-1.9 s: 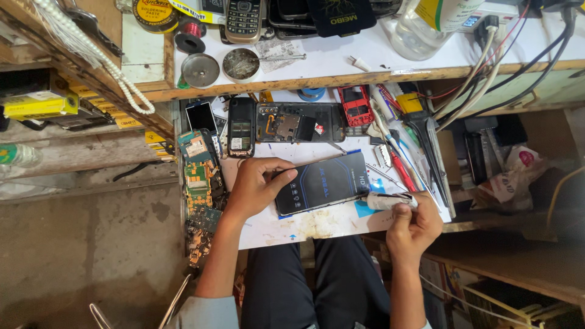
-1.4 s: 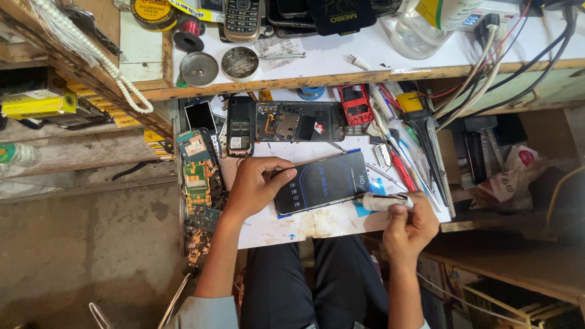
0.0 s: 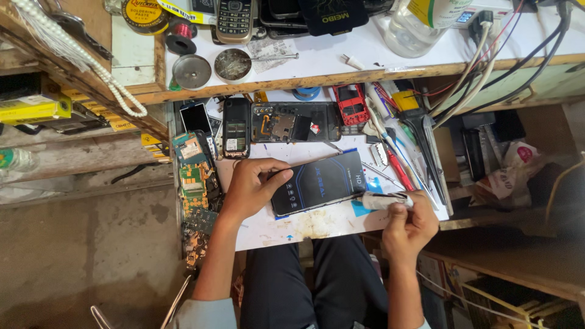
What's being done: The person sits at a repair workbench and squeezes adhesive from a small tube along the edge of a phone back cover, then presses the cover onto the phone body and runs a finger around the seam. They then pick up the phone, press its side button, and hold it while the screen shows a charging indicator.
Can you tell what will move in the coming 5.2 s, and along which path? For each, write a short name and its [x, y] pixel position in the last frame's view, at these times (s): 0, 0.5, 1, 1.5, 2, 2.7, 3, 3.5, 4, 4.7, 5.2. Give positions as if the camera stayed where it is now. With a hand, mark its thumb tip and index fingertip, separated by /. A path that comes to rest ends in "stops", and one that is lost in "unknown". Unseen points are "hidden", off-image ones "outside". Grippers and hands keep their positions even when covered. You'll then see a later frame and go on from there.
small white adhesive tube: [386, 201] [395, 199] [387, 200] [391, 200] [391, 200] [392, 200] [391, 200] [398, 200] [394, 201] [402, 198] [404, 196]
right hand: [397, 197]/[396, 201] [410, 194]/[406, 198] [397, 196]/[397, 201] [403, 195]/[401, 200] [402, 194]/[401, 201] [406, 194]/[403, 203] [402, 197]/[401, 203] [412, 195]/[407, 201] [406, 196]/[405, 202] [416, 193]/[412, 200] [417, 192]/[413, 199]

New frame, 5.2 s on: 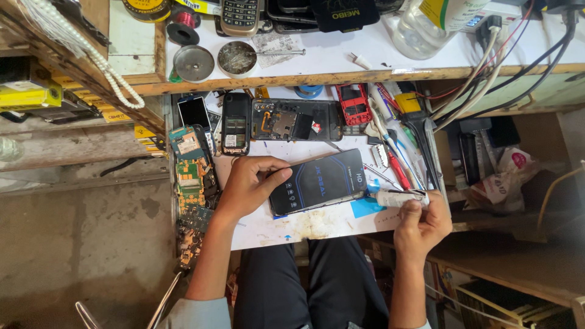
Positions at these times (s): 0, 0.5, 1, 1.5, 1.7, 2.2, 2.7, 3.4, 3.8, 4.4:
black smartphone with printed screen film: [318, 182] [318, 182] [315, 184] [303, 184] [299, 183] [289, 180] [289, 177] stops
small white adhesive tube: [400, 198] [402, 197] [396, 194] [387, 186] [382, 182] [374, 180] stops
left hand: [289, 173]/[288, 168] [288, 173]/[289, 168] [285, 175]/[284, 171] [272, 175]/[273, 170] [266, 174]/[268, 170] [257, 172]/[259, 167] [258, 168]/[259, 164] stops
right hand: [414, 194]/[409, 202] [415, 194]/[410, 199] [409, 189]/[406, 198] [399, 180]/[395, 189] [391, 176]/[389, 180] [382, 174]/[379, 178] [382, 170]/[380, 175] [382, 168]/[381, 173] [381, 170]/[381, 176] [384, 171]/[383, 179]

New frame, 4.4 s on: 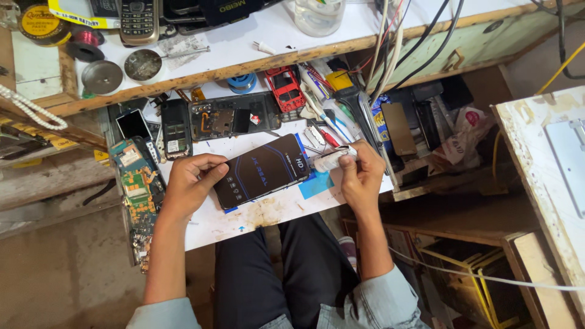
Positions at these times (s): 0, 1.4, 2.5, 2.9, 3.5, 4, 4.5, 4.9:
black smartphone with printed screen film: [261, 172] [271, 167] [273, 166] [274, 167] [275, 166] stops
small white adhesive tube: [334, 159] [338, 161] [339, 163] [338, 166] [338, 167] [337, 168] [344, 168] [382, 163]
left hand: [227, 169]/[229, 166] [241, 163]/[243, 159] [242, 164]/[244, 160] [243, 164]/[245, 160] stops
right hand: [340, 150]/[343, 158] [352, 148]/[350, 152] [353, 152]/[353, 155] [352, 153]/[354, 159] [354, 154]/[355, 160] [353, 155]/[354, 158] [364, 154]/[361, 161] [405, 154]/[393, 151]

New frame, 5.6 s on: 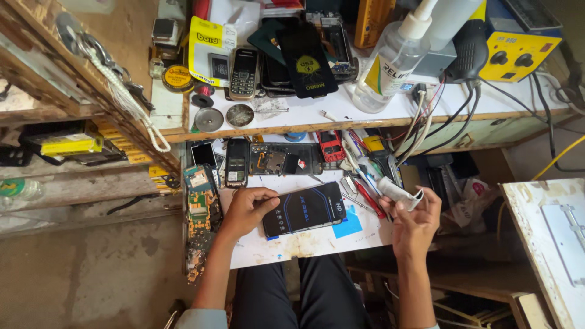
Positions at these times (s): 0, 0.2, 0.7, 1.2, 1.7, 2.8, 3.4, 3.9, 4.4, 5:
black smartphone with printed screen film: [303, 209] [304, 210] [304, 211] [306, 212] [308, 213] [313, 212] [313, 212] [318, 211] stops
small white adhesive tube: [399, 193] [382, 186] [373, 176] stops
left hand: [281, 200]/[281, 196] [282, 201]/[282, 196] [281, 202]/[281, 199] [283, 203]/[282, 200] [288, 202]/[287, 200] [266, 187]/[275, 187] [281, 249]/[272, 184] [289, 245]/[280, 191] stops
right hand: [397, 204]/[417, 189] [387, 204]/[394, 192] [386, 215]/[376, 192] [338, 220]/[350, 191] [327, 236]/[305, 205] [335, 236]/[317, 207] [334, 235]/[316, 206] [340, 234]/[321, 205] [345, 232]/[322, 205] [346, 231]/[321, 204]

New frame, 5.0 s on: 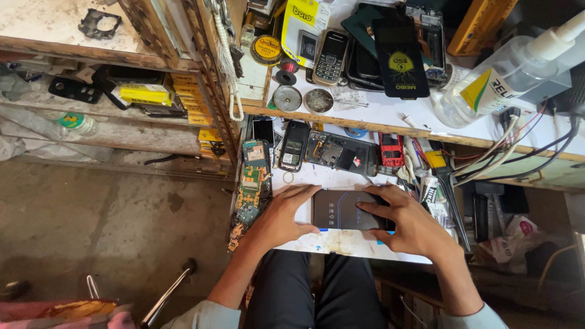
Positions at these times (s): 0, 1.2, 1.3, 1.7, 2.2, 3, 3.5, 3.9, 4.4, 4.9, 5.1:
black smartphone with printed screen film: [354, 210] [351, 210] [351, 210] [351, 211] [350, 212] [347, 212] [344, 214] [345, 214] [342, 214] [345, 214] [348, 206]
left hand: [316, 233]/[319, 184] [316, 231]/[319, 186] [316, 231]/[320, 189] [317, 235]/[320, 197] [317, 235]/[318, 197] [314, 236]/[316, 198] [338, 188]/[328, 187] [343, 220]/[347, 193] [337, 217]/[344, 191] [346, 223]/[343, 193] [355, 213]/[348, 185]
right hand: [375, 238]/[357, 204] [370, 237]/[358, 206] [369, 236]/[358, 208] [371, 238]/[357, 209] [370, 240]/[355, 210] [361, 242]/[358, 212] [351, 238]/[355, 211] [349, 242]/[356, 220] [345, 244]/[354, 222] [384, 249]/[388, 262] [381, 247]/[377, 233]

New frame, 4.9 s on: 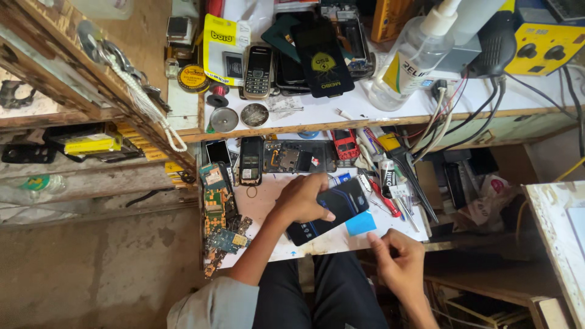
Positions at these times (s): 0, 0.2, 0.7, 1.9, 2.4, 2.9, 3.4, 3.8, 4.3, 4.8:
black smartphone with printed screen film: [327, 212] [327, 203] [317, 212] [334, 226] [336, 231] [335, 232] [333, 229] [323, 235] [332, 246] [338, 253]
left hand: [330, 220]/[322, 191] [334, 209]/[322, 183] [326, 208]/[306, 203] [321, 237]/[317, 214] [314, 257]/[319, 212] [312, 268]/[317, 212] [319, 260]/[311, 210] [317, 251]/[309, 213] [324, 263]/[318, 226] [329, 258]/[326, 254]
right hand: [373, 236]/[380, 248] [368, 235]/[361, 223] [339, 243]/[330, 240] [356, 235]/[347, 236] [362, 264]/[348, 237] [362, 274]/[348, 236] [359, 273]/[345, 234] [344, 276]/[337, 239] [348, 253]/[348, 246] [353, 261]/[356, 260]

